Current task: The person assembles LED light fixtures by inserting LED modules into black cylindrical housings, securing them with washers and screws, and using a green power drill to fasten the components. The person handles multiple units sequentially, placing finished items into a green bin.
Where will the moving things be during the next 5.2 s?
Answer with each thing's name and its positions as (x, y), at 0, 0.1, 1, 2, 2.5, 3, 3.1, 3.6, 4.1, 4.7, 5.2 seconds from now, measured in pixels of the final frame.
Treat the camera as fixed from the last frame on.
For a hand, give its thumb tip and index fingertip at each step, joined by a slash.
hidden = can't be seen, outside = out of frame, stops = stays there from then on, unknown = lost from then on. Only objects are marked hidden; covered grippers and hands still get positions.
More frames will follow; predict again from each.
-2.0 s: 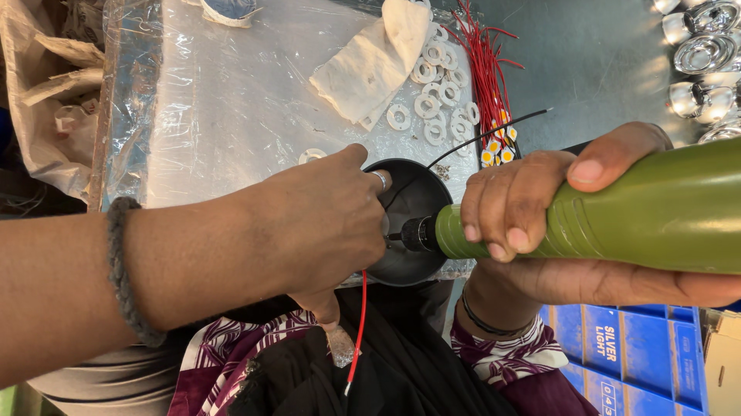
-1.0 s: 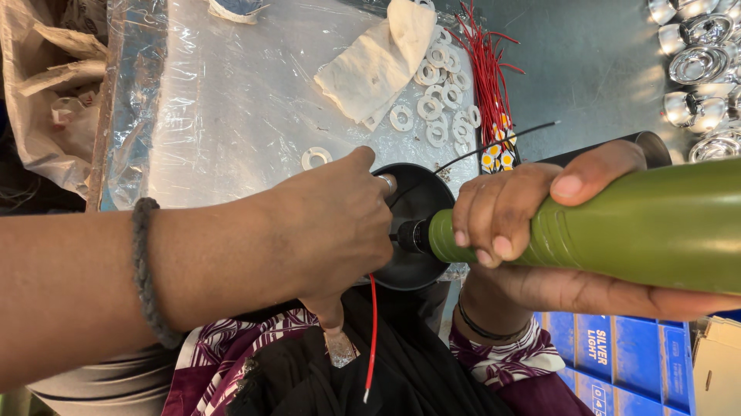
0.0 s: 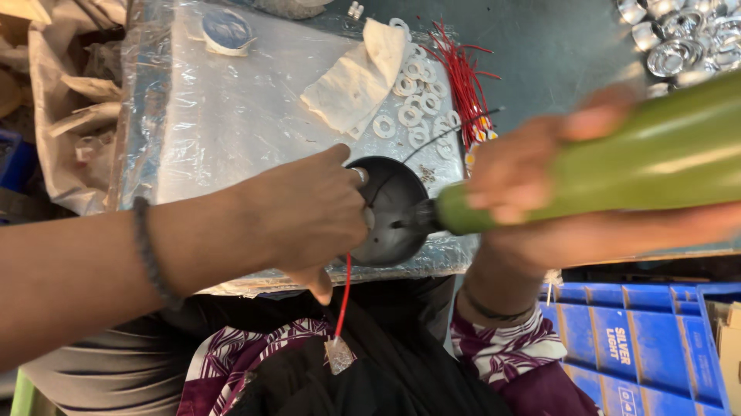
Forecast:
green power drill: (602, 168) (619, 212) (564, 169) (568, 166) (620, 190) (602, 165) (641, 141) (614, 104) (575, 109) (551, 108) (539, 84)
black cylindrical housing with wired LED: (382, 211) (375, 211) (334, 209) (376, 211) stops
left hand: (314, 296)/(309, 235) (336, 284)/(335, 245) (358, 280)/(265, 185) (363, 366)/(382, 338) (397, 297)/(401, 288) (379, 240)/(361, 221) (387, 233)/(368, 211) (378, 220)/(366, 203) (344, 225)/(365, 217) (347, 221)/(336, 214) (404, 247)/(365, 223)
right hand: (737, 231)/(575, 167) outside/(664, 180) (582, 215)/(501, 164) (710, 204)/(559, 169) outside/(615, 175) outside/(718, 117) outside/(729, 105) outside/(624, 87) outside/(583, 64) (677, 163)/(488, 97) (628, 136)/(446, 91)

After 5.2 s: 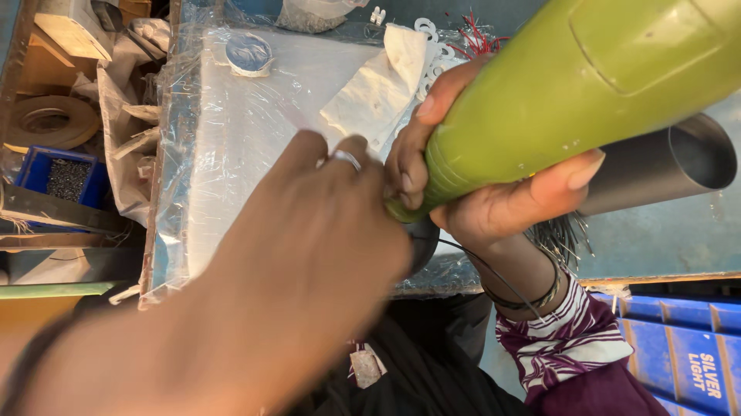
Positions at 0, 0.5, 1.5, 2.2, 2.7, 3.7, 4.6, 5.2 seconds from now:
green power drill: (556, 92) (536, 99) (527, 140) (503, 173) (433, 202) outside stops
black cylindrical housing with wired LED: (415, 237) (385, 233) (375, 234) (373, 253) (364, 260) hidden (294, 225) (353, 242)
left hand: (398, 277)/(362, 251) (382, 369)/(322, 281) (402, 295)/(332, 191) (361, 315)/(362, 192) (352, 316)/(356, 196) (410, 317)/(430, 276) (386, 274)/(370, 197) (374, 295)/(317, 209)
right hand: (622, 175)/(432, 118) (597, 176)/(419, 116) (640, 207)/(444, 149) (660, 226)/(406, 180) (540, 291)/(357, 210) (256, 223)/(238, 179) (301, 246)/(271, 219) (381, 273)/(371, 255)

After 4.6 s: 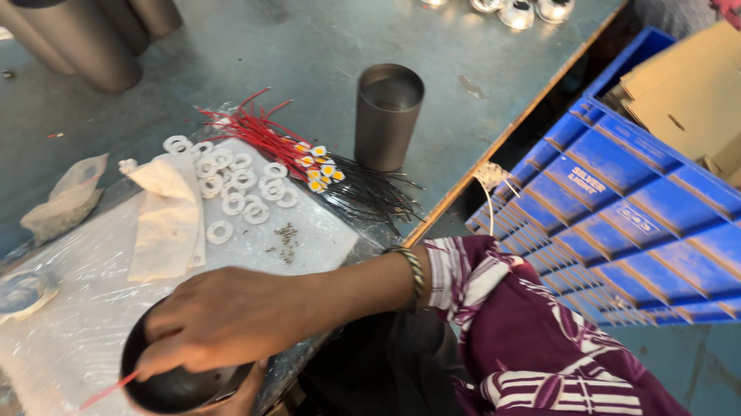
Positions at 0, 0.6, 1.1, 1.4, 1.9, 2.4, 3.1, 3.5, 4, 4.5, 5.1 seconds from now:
black cylindrical housing with wired LED: (188, 358) (256, 323) (273, 335) (271, 332) (271, 325) (282, 320) (275, 331) (284, 323) (111, 351) (123, 327) (112, 271)
left hand: (307, 320)/(237, 279) (310, 344)/(201, 328) (314, 339)/(197, 343) (317, 343)/(203, 338) (317, 339)/(208, 332) (320, 332)/(217, 326) (316, 340)/(208, 335) (321, 337)/(217, 328) outside/(52, 348) (47, 397)/(112, 302) (134, 379)/outside
right hand: (198, 370)/(148, 375) (275, 328)/(254, 323) (269, 340)/(239, 330) (263, 364)/(248, 353) (276, 339)/(267, 332) (282, 326)/(276, 317) (278, 335)/(268, 329) (283, 336)/(281, 328) (191, 338)/(170, 331) (199, 316)/(201, 319) (219, 227)/(210, 220)

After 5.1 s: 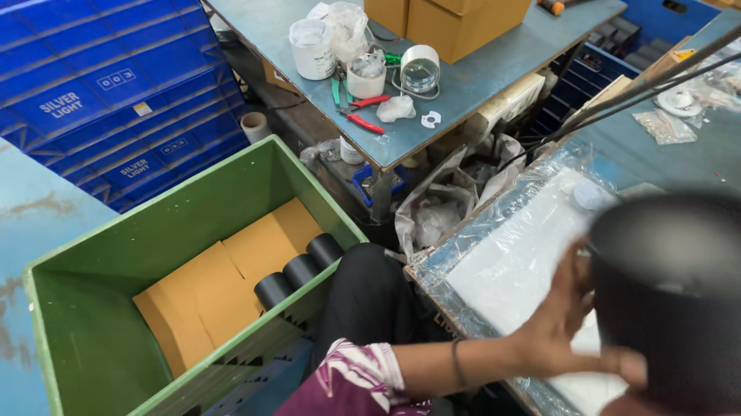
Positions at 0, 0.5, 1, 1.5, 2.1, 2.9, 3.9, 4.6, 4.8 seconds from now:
black cylindrical housing with wired LED: (671, 300) (589, 322) (577, 321) (569, 307) (558, 321) (560, 316) (532, 324) (524, 298) (525, 303)
left hand: (626, 360)/(580, 221) (595, 377)/(608, 296) (576, 377)/(593, 305) (567, 353)/(548, 269) (555, 384)/(575, 290) (561, 366)/(573, 287) (523, 369)/(523, 269) (518, 354)/(515, 251) (516, 353)/(513, 252)
right hand: (713, 377)/(714, 364) (639, 332)/(650, 324) (643, 328)/(644, 313) (609, 330)/(617, 310) (567, 338)/(573, 327) unknown

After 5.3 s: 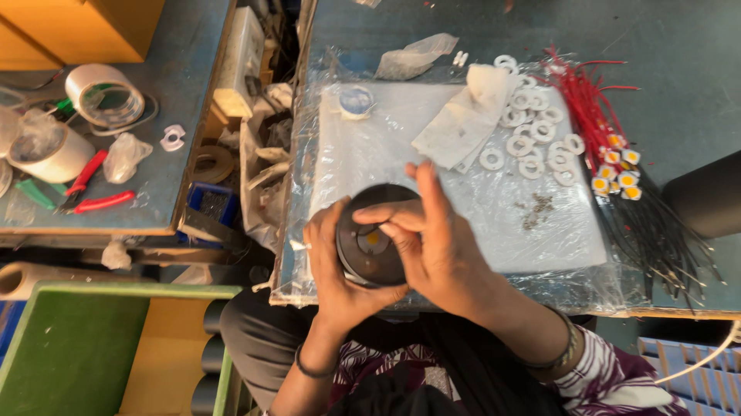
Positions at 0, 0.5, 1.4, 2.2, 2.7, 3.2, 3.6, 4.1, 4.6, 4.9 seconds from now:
black cylindrical housing with wired LED: (380, 236) (358, 222) (383, 258) (393, 252) (409, 246) (425, 240) (331, 203) (391, 211) (384, 195) (344, 191)
left hand: (407, 278)/(339, 205) (394, 262)/(317, 194) (417, 298)/(352, 222) (438, 293)/(384, 226) unknown
right hand: (381, 229)/(421, 163) (375, 234)/(359, 220) (396, 262)/(399, 254) (406, 270)/(399, 248) (390, 262)/(402, 256) (399, 270)/(407, 259) (434, 252)/(425, 243) (446, 273)/(419, 251) (423, 215)/(395, 195) (400, 226)/(393, 223)

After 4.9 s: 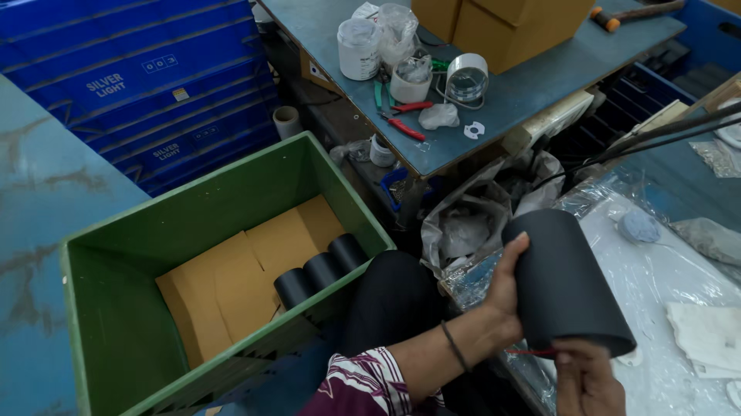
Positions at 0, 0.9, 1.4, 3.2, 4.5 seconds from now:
black cylindrical housing with wired LED: (566, 284) (187, 255) (204, 297) hidden hidden
left hand: (523, 235)/(568, 257) (206, 230)/(144, 224) (219, 274)/(165, 276) (468, 259)/(478, 201) outside/(603, 382)
right hand: (566, 353)/(561, 345) (304, 319)/(285, 284) (309, 315)/(283, 287) outside outside

